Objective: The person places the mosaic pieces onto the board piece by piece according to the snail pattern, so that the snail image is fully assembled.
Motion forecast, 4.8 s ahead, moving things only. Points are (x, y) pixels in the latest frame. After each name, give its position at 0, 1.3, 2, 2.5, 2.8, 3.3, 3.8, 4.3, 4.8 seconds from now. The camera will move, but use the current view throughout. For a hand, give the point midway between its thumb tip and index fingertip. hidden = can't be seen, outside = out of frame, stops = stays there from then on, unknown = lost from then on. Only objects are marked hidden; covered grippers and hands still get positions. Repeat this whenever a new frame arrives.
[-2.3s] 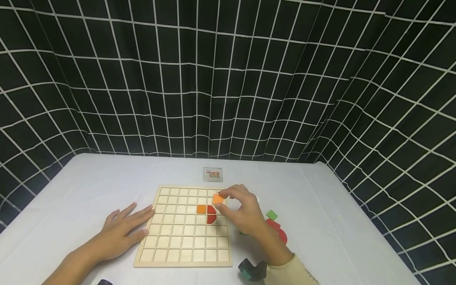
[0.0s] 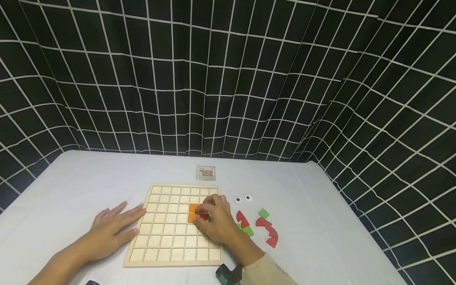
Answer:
green square tile: (248, 232) (248, 232) (247, 231) (247, 232) (242, 222) (213, 214) (194, 220) (192, 225) (191, 227)
right hand: (199, 216) (258, 222) (254, 232) (252, 233) (245, 225) (216, 217) (198, 224) (195, 227) (195, 230)

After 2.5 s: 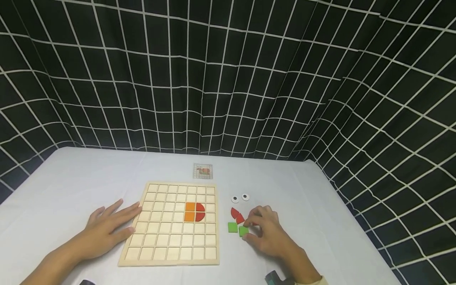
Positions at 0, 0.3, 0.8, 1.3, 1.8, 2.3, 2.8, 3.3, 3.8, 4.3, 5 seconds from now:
green square tile: (244, 231) (239, 222) (210, 213) (191, 220) (189, 225) stops
right hand: (249, 232) (242, 225) (213, 217) (194, 223) (192, 227) (191, 230) (192, 228) (192, 228) (198, 220) (247, 211) (243, 216)

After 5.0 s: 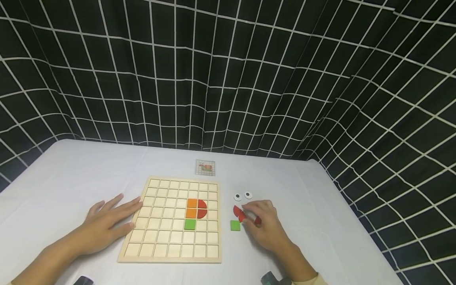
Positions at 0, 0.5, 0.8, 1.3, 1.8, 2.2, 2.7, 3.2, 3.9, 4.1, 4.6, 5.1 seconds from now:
red quarter-circle tile: (242, 218) (242, 218) (243, 218) (243, 219) (242, 219) (240, 221) (240, 222) (242, 223) (229, 218) (217, 219) (204, 220) (202, 225)
right hand: (247, 215) (244, 216) (245, 219) (245, 220) (244, 221) (244, 222) (243, 223) (243, 224) (230, 220) (217, 220) (203, 222) (201, 226)

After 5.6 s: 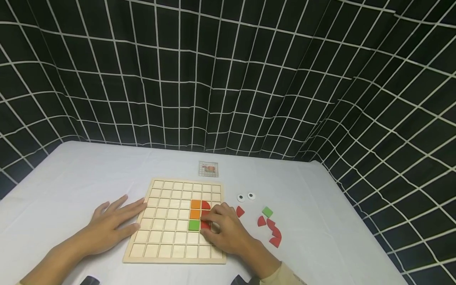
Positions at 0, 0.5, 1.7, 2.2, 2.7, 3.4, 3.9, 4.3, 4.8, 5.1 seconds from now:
green square tile: hidden hidden (236, 225) (227, 219) (206, 217) (183, 223) stops
right hand: (204, 226) (212, 221) (239, 227) (230, 223) (208, 221) (186, 224) (186, 225) (184, 225) (190, 218) (202, 212)

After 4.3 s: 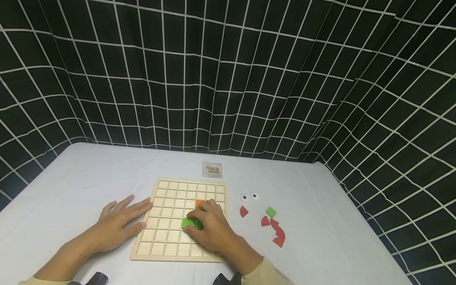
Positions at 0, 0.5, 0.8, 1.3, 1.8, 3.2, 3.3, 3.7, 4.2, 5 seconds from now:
red quarter-circle tile: (244, 211) (244, 211) (244, 211) (244, 211) (244, 210) (236, 211) (229, 211) (205, 213) (184, 216) (174, 218)
right hand: (189, 224) (195, 217) (206, 211) (240, 206) (247, 212) (239, 213) (233, 214) (210, 215) (188, 219) (177, 221)

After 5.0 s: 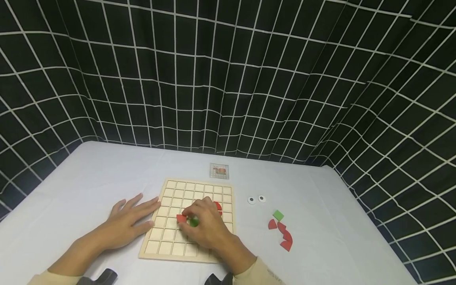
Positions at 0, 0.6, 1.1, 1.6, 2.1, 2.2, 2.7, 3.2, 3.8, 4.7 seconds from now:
right hand: (184, 221) (186, 222) (186, 223) (187, 223) (193, 213) (199, 207) (243, 196) (276, 201) (281, 210) (283, 211)

